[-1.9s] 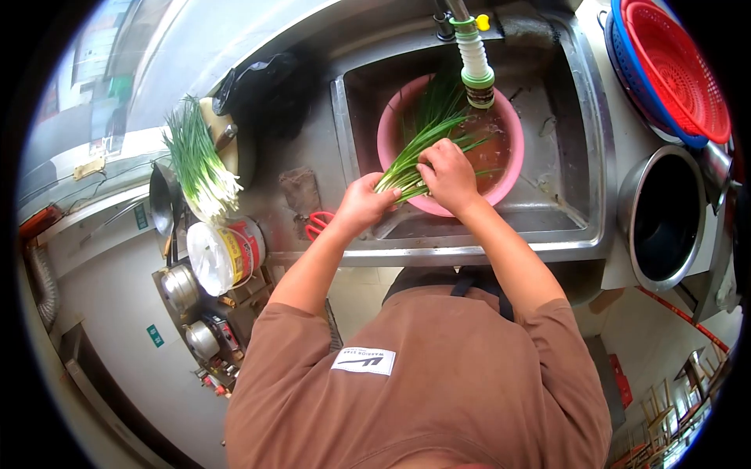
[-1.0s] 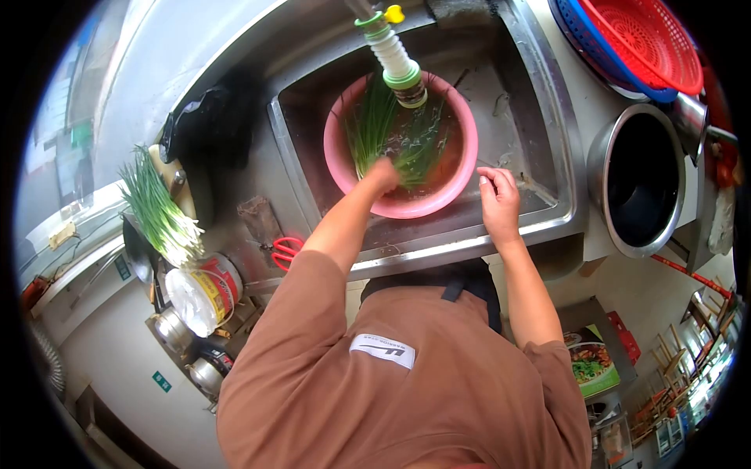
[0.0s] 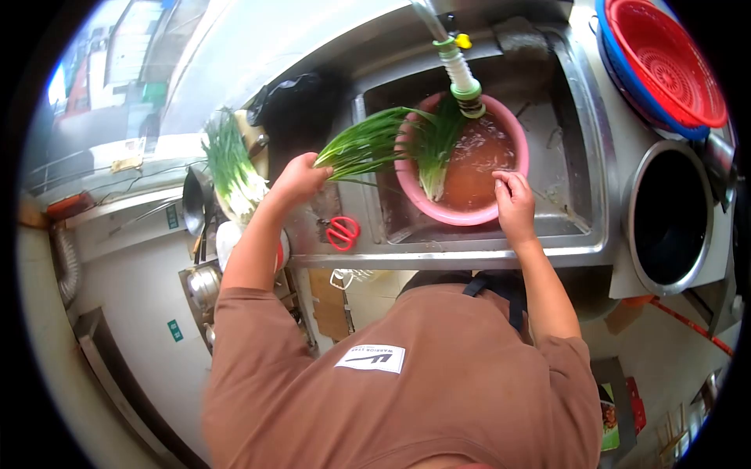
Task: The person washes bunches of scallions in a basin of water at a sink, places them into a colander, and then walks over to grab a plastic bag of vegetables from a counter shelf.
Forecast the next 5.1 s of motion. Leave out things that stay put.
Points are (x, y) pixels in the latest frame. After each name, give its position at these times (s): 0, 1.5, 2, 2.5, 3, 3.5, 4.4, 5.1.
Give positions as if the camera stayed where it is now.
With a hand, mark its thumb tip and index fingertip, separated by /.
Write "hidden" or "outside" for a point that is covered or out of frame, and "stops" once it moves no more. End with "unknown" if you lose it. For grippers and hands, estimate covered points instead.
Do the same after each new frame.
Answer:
small bunch of scallions: (361, 145) (258, 200) (220, 178) hidden hidden hidden hidden hidden
small bunch of scallions: (438, 147) (438, 147) (438, 147) (438, 147) (444, 145) (457, 146) stops
left hand: (331, 170)/(325, 173) (252, 249)/(249, 232) (232, 186)/(232, 197) (224, 186)/(210, 186) (284, 186)/(282, 174) (444, 169)/(432, 159) (447, 165)/(448, 159) (450, 166)/(449, 162)
right hand: (500, 182)/(497, 176) (461, 119)/(455, 118) (480, 162)/(477, 162) (445, 182)/(451, 179) (453, 166)/(451, 165) (471, 170)/(474, 167) (470, 174)/(472, 168) (460, 183)/(465, 173)

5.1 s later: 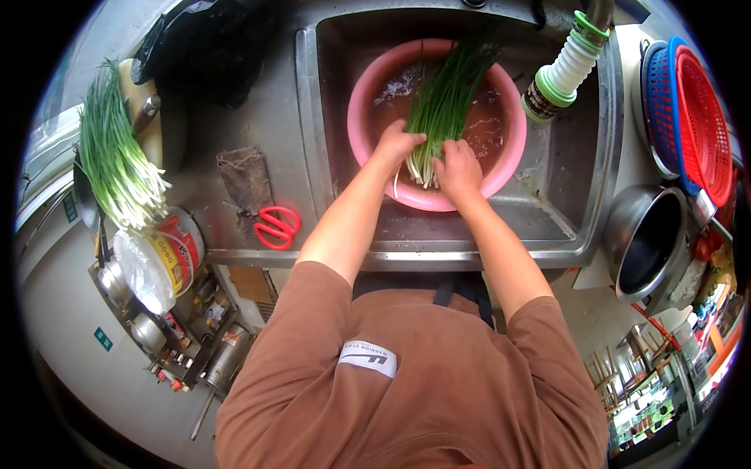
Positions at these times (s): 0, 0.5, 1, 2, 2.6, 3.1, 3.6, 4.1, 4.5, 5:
left hand: (424, 136)/(419, 128) (441, 141)/(428, 129) (433, 134)/(428, 125) (426, 128)/(426, 120) (423, 140)/(432, 115) (416, 126)/(409, 109) (414, 145)/(411, 141) (414, 146)/(412, 143) (423, 151)/(422, 144) (422, 150)/(420, 138)
right hand: (438, 160)/(446, 149) (448, 164)/(449, 165) (485, 147)/(492, 136) (431, 135)/(430, 125) (442, 133)/(442, 119) (442, 135)/(444, 125) (442, 144)/(443, 136) (434, 148)/(440, 137) stops

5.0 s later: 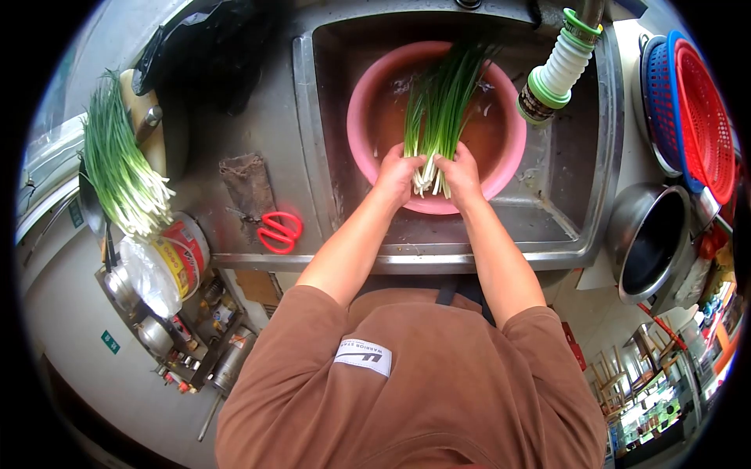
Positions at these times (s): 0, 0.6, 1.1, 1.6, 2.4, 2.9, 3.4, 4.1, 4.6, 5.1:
small bunch of scallions: (439, 121) (434, 119) (440, 111) (439, 119) (447, 122) (409, 126) (342, 133) (408, 187) (406, 179) (437, 176)
left hand: (421, 154)/(419, 142) (432, 153)/(434, 151) (431, 150)/(428, 144) (412, 149)/(401, 143) (395, 131)/(384, 125) (350, 134)/(341, 129) (303, 211)/(303, 217) (362, 221)/(364, 199) (416, 184)/(429, 162) (426, 171)/(430, 150)
right hand: (434, 155)/(439, 138) (439, 147)/(433, 136) (474, 149)/(467, 145) (491, 165)/(483, 159) (524, 177)/(515, 169) (522, 176)/(514, 168) (358, 246)/(348, 214) (394, 254)/(373, 218) (403, 228)/(387, 206) (424, 232)/(421, 204)

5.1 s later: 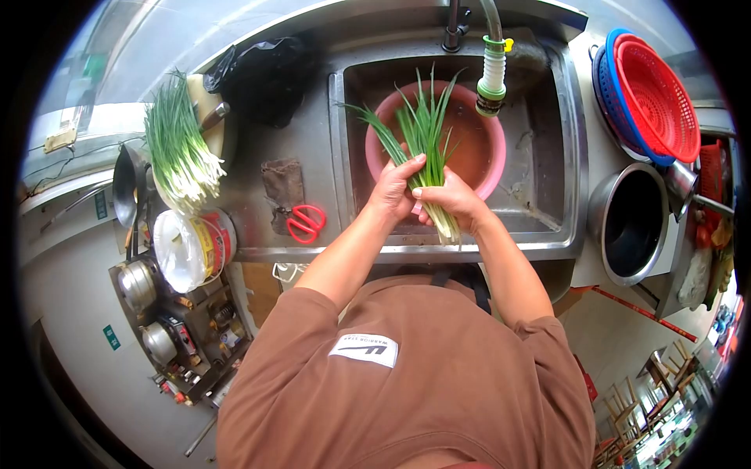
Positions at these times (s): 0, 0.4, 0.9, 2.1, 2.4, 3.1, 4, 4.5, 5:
small bunch of scallions: (426, 158) (398, 128) (318, 123) (174, 158) hidden hidden hidden hidden hidden
pink plastic basin: (435, 148) (435, 148) (435, 148) (435, 148) (435, 148) (433, 149) (438, 141) (439, 149) (437, 163)
left hand: (418, 154)/(422, 145) (421, 140)/(411, 130) (334, 111)/(326, 109) (153, 146)/(140, 152) (143, 181)/(132, 176) (321, 243)/(321, 229) (354, 327)/(348, 322) (377, 354)/(376, 352) (335, 309)/(335, 306)
right hand: (417, 193)/(416, 180) (417, 208)/(419, 193) (462, 173)/(454, 174) (444, 171)/(444, 173) (438, 169)/(445, 157) (482, 143)/(479, 134) (494, 136)/(494, 132) (490, 161)/(491, 160) (495, 154)/(499, 147)

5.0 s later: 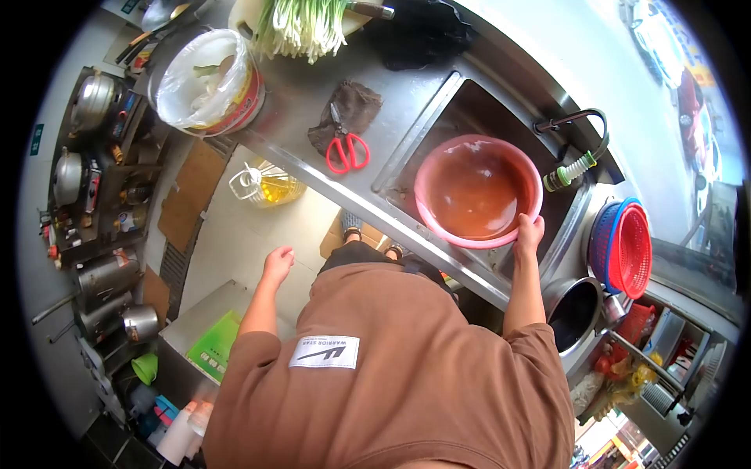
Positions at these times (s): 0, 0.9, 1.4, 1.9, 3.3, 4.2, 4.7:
pink plastic basin: (478, 191) (524, 213) (534, 213) (497, 181) stops
red plastic colander: (632, 250) (632, 250) (632, 250) (632, 250) (632, 250) (634, 257) (648, 226)
red-handled scissors: (345, 147) (345, 147) (345, 147) (345, 147) (288, 103) stops
brown rag: (349, 114) (349, 114) (349, 114) (349, 114) (327, 101) (317, 97) (317, 97)
left hand: (292, 252)/(291, 249) (287, 234)/(289, 233) (288, 241)/(290, 239) (330, 184)/(325, 174) (300, 154)/(305, 138) (330, 205)/(335, 195) (354, 212)/(358, 200)
right hand: (522, 214)/(526, 211) (558, 208)/(562, 217) (572, 213)/(574, 223) (524, 237)/(528, 234) (493, 244)/(511, 236) (627, 278)/(618, 278) (630, 300)/(632, 291)

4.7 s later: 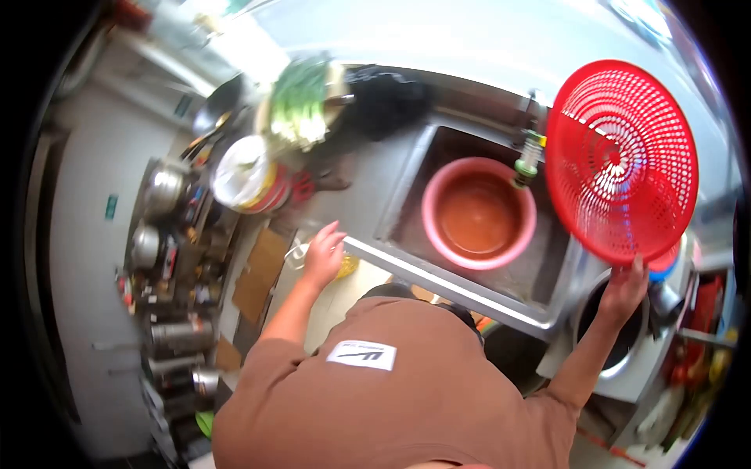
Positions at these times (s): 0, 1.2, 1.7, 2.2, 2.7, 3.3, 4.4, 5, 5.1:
large bundle of scallions: (300, 103) (289, 106) (281, 111) (283, 119) (342, 111) (361, 137) (400, 106) (653, 276) (660, 296)
red plastic colander: (621, 162) (366, 175) (366, 175) (366, 175) (366, 175) (366, 175) (419, 180) (612, 316) (622, 327)
left hand: (339, 245)/(341, 236) (270, 102)/(274, 118) (271, 111)/(279, 111) (277, 123)/(292, 124) (329, 159)/(332, 143) (329, 180)/(316, 166) (349, 192)/(356, 162) (586, 295)/(601, 285) (605, 306)/(618, 299)
right hand: (641, 258)/(641, 247) (296, 102)/(319, 106) (288, 116)/(301, 120) (280, 130)/(286, 129) (340, 163)/(359, 139) (367, 173)/(386, 143) (464, 210)/(487, 192) (594, 372)/(590, 373) (594, 378)/(590, 378)

